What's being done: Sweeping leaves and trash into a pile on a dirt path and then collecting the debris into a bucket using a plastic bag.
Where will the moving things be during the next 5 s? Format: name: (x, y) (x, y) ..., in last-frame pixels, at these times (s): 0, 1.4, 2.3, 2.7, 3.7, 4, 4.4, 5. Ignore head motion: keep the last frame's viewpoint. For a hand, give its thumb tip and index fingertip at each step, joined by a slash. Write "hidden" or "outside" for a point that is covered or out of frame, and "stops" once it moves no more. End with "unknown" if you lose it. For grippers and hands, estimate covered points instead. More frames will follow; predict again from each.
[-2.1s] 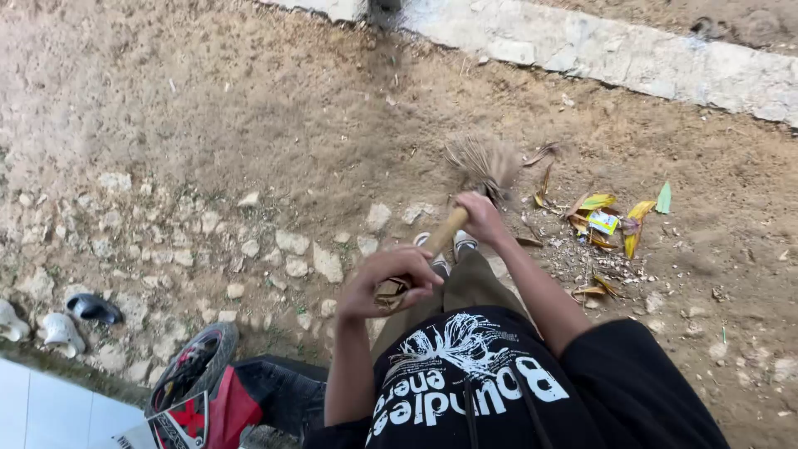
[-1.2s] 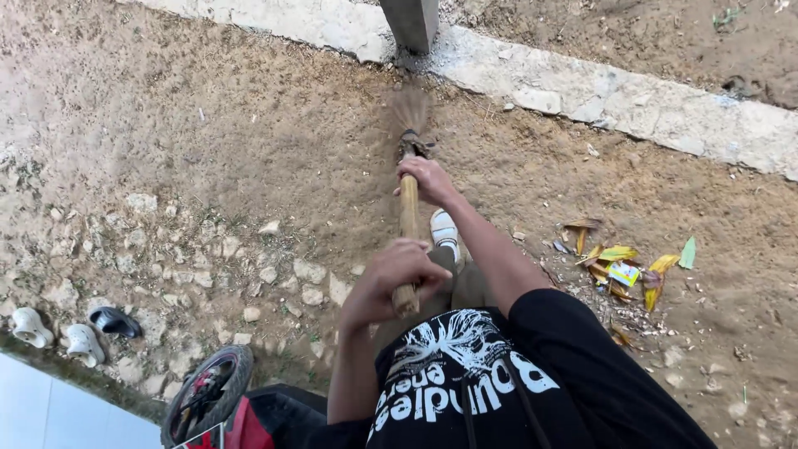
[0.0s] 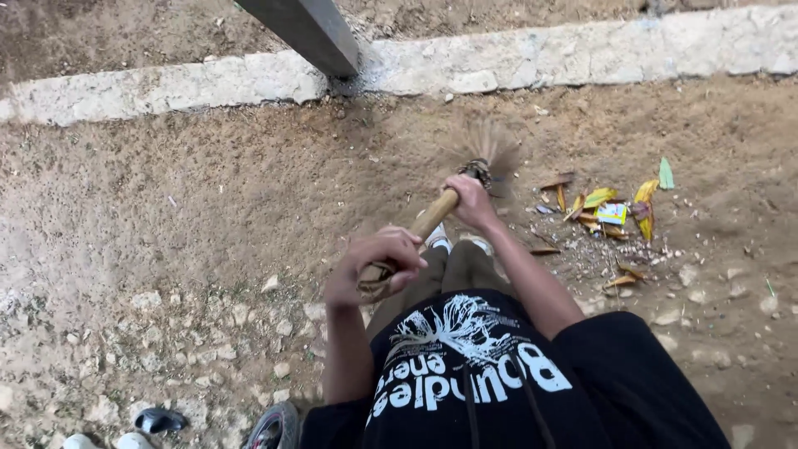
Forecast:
stick broom with wooden handle: (445, 203) (774, 262) outside outside (770, 189) (787, 171) outside outside
yellow plastic wrapper: (611, 213) (611, 213) outside (687, 180) stops
pile of yellow and brown leaves: (605, 212) (605, 212) outside (679, 177) stops
left hand: (415, 277)/(415, 266) outside outside outside outside outside outside outside
right hand: (444, 201)/(445, 188) (650, 236)/(673, 226) (726, 150)/(733, 161) (696, 178)/(704, 185) (680, 176)/(686, 187) (709, 164)/(711, 169) (762, 176)/(772, 198) (784, 215)/(785, 224)

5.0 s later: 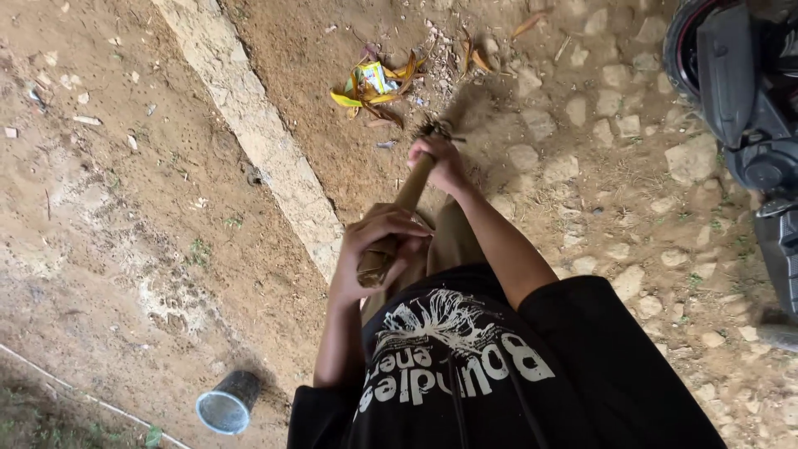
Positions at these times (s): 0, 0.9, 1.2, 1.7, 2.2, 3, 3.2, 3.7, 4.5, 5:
stick broom with wooden handle: (419, 175) (432, 127) (434, 117) (466, 128) (474, 123) (392, 137) (443, 143) (531, 53) outside outside
pile of yellow and brown leaves: (375, 92) (375, 92) (389, 33) (376, 81) stops
left hand: (421, 249)/(422, 235) (454, 192)/(456, 167) (484, 250)/(476, 220) (475, 172)/(482, 149) (477, 187)/(472, 168) (391, 229)/(367, 185) (418, 184)/(421, 173) (565, 54)/(570, 26) outside outside
right hand: (404, 160)/(411, 160) (410, 132)/(420, 125) (407, 130)/(424, 112) (448, 136)/(467, 127) (451, 141)/(470, 131) (383, 138)/(392, 123) (432, 139)/(441, 132) (501, 77)/(508, 69) (542, 37)/(548, 24) outside

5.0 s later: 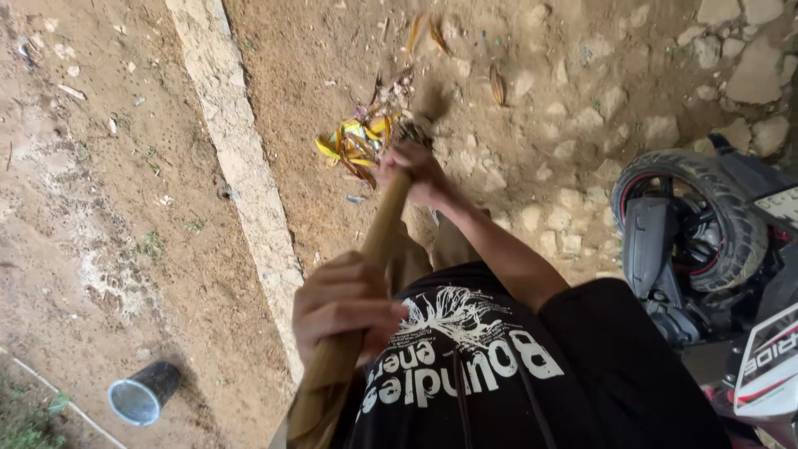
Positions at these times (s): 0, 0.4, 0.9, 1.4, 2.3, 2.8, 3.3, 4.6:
stick broom with wooden handle: (394, 195) (450, 188) (378, 183) (378, 189) (353, 196) (335, 411) (362, 343) (371, 293)
yellow plastic wrapper: (355, 131) (355, 131) (355, 131) (355, 131) (355, 131) (355, 131) (355, 131) (256, 284)
pile of yellow and brown leaves: (358, 143) (358, 143) (358, 143) (358, 143) (358, 143) (358, 143) (358, 143) (238, 291)
left hand: (394, 321)/(398, 300) (433, 224)/(438, 203) (379, 308)/(369, 288) (389, 254)/(384, 227) (357, 266)/(353, 262) outside (371, 390)/(352, 399) (401, 399)/(389, 402)
right hand: (377, 176)/(389, 173) (444, 182)/(451, 177) (367, 174)/(382, 168) (369, 181)/(380, 175) (350, 182)/(364, 171) (361, 379)/(351, 362) (379, 314)/(371, 316) (389, 253)/(379, 253)

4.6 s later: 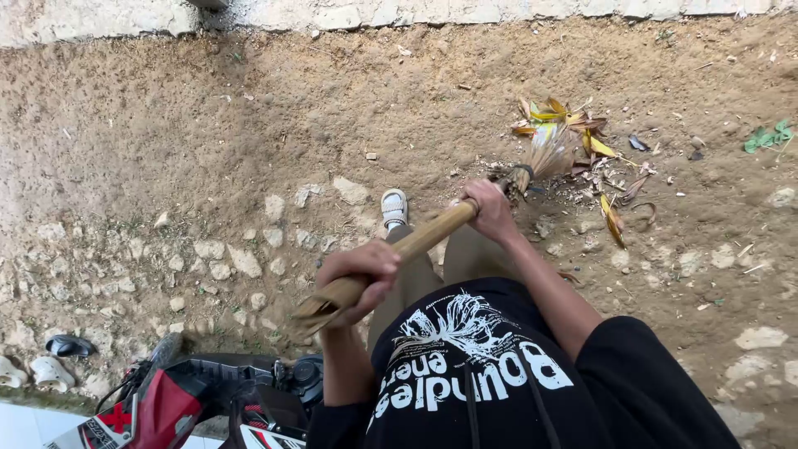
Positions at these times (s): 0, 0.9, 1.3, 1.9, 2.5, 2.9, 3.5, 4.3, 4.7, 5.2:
stick broom with wooden handle: (455, 216) (464, 206) (407, 225) (521, 250) (438, 354) (489, 326) (501, 336) (553, 326) (524, 310) (596, 295)
yellow plastic wrapper: (549, 135) (557, 154) (561, 163) (621, 197) (606, 144) stops
pile of yellow and brown leaves: (564, 128) (575, 140) (591, 164) (629, 193) (621, 132) stops
left hand: (393, 286)/(391, 275) (409, 279)/(402, 261) (444, 323)/(449, 305) (513, 326)/(512, 316) outside (500, 421)/(497, 415) outside outside (588, 400)/(596, 394) (583, 420)/(584, 400)
right hand: (461, 208)/(464, 199) (457, 195)/(469, 189) (384, 225)/(394, 205) (520, 231)/(520, 223) (413, 317)/(424, 298) (482, 291)/(481, 282) (456, 302)/(467, 282) (523, 290)/(525, 278) (492, 290)/(491, 276) (567, 270)/(572, 257)

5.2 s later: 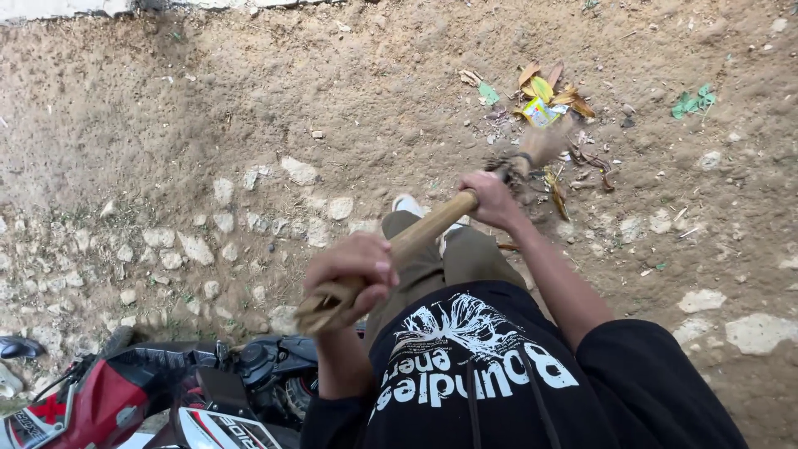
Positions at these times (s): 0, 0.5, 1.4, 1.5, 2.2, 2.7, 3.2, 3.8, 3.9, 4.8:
stick broom with wooden handle: (454, 208) (343, 114) (316, 17) (322, 22) (360, 4) outside outside outside outside outside
yellow plastic wrapper: (539, 112) (539, 112) (539, 112) (539, 112) (539, 112) (539, 112) (539, 112) (539, 112) outside outside
pile of yellow and brown leaves: (551, 99) (551, 99) (551, 99) (551, 99) (551, 99) (551, 99) (551, 99) (551, 99) outside outside
left hand: (382, 291)/(381, 269) (353, 168)/(351, 146) (307, 50)/(307, 23) (307, 65)/(312, 37) (250, 13)/outside outside outside outside outside outside
right hand: (459, 207)/(462, 194) (334, 135)/(344, 119) (313, 56)/(330, 37) (321, 48)/(326, 39) (377, 50)/(386, 30) (417, 13)/outside outside outside outside outside

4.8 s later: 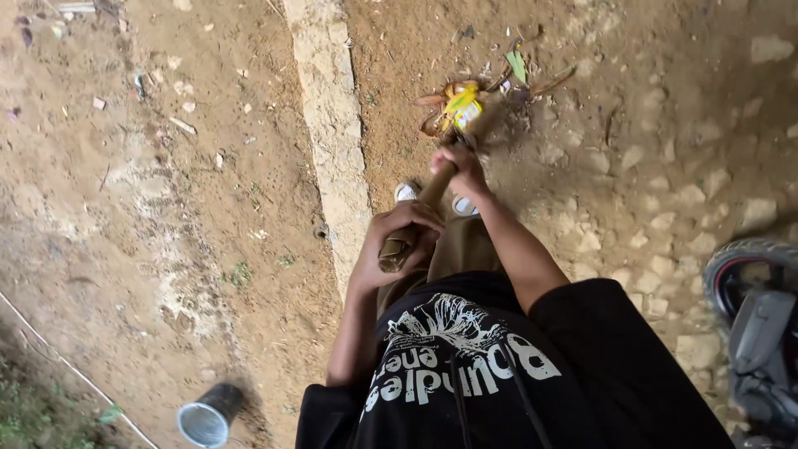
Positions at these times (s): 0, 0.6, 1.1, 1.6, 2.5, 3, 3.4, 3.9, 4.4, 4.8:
stick broom with wooden handle: (440, 181) (446, 220) (399, 169) (434, 211) (473, 181) (512, 121) (565, 55) (543, 84) (583, 61) (577, 92)
yellow plastic wrapper: (468, 114) (360, 20) stops
pile of yellow and brown leaves: (456, 106) (403, 56) stops
left hand: (435, 240)/(439, 229) (385, 263)/(395, 250) (383, 236)/(383, 220) (383, 248)/(392, 237) (432, 231)/(439, 216) (525, 158)/(540, 139) (612, 141)/(617, 113) (560, 106)/(571, 87) (618, 94)/(614, 76) (594, 117)/(606, 101)
right hand: (432, 168)/(437, 166) (452, 209)/(458, 207) (393, 154)/(399, 156) (429, 204)/(440, 200) (461, 177)/(477, 177) (487, 121)/(496, 117) (507, 79)/(529, 72) (509, 95)/(516, 94) (530, 90)/(553, 80) (540, 106)/(552, 105)

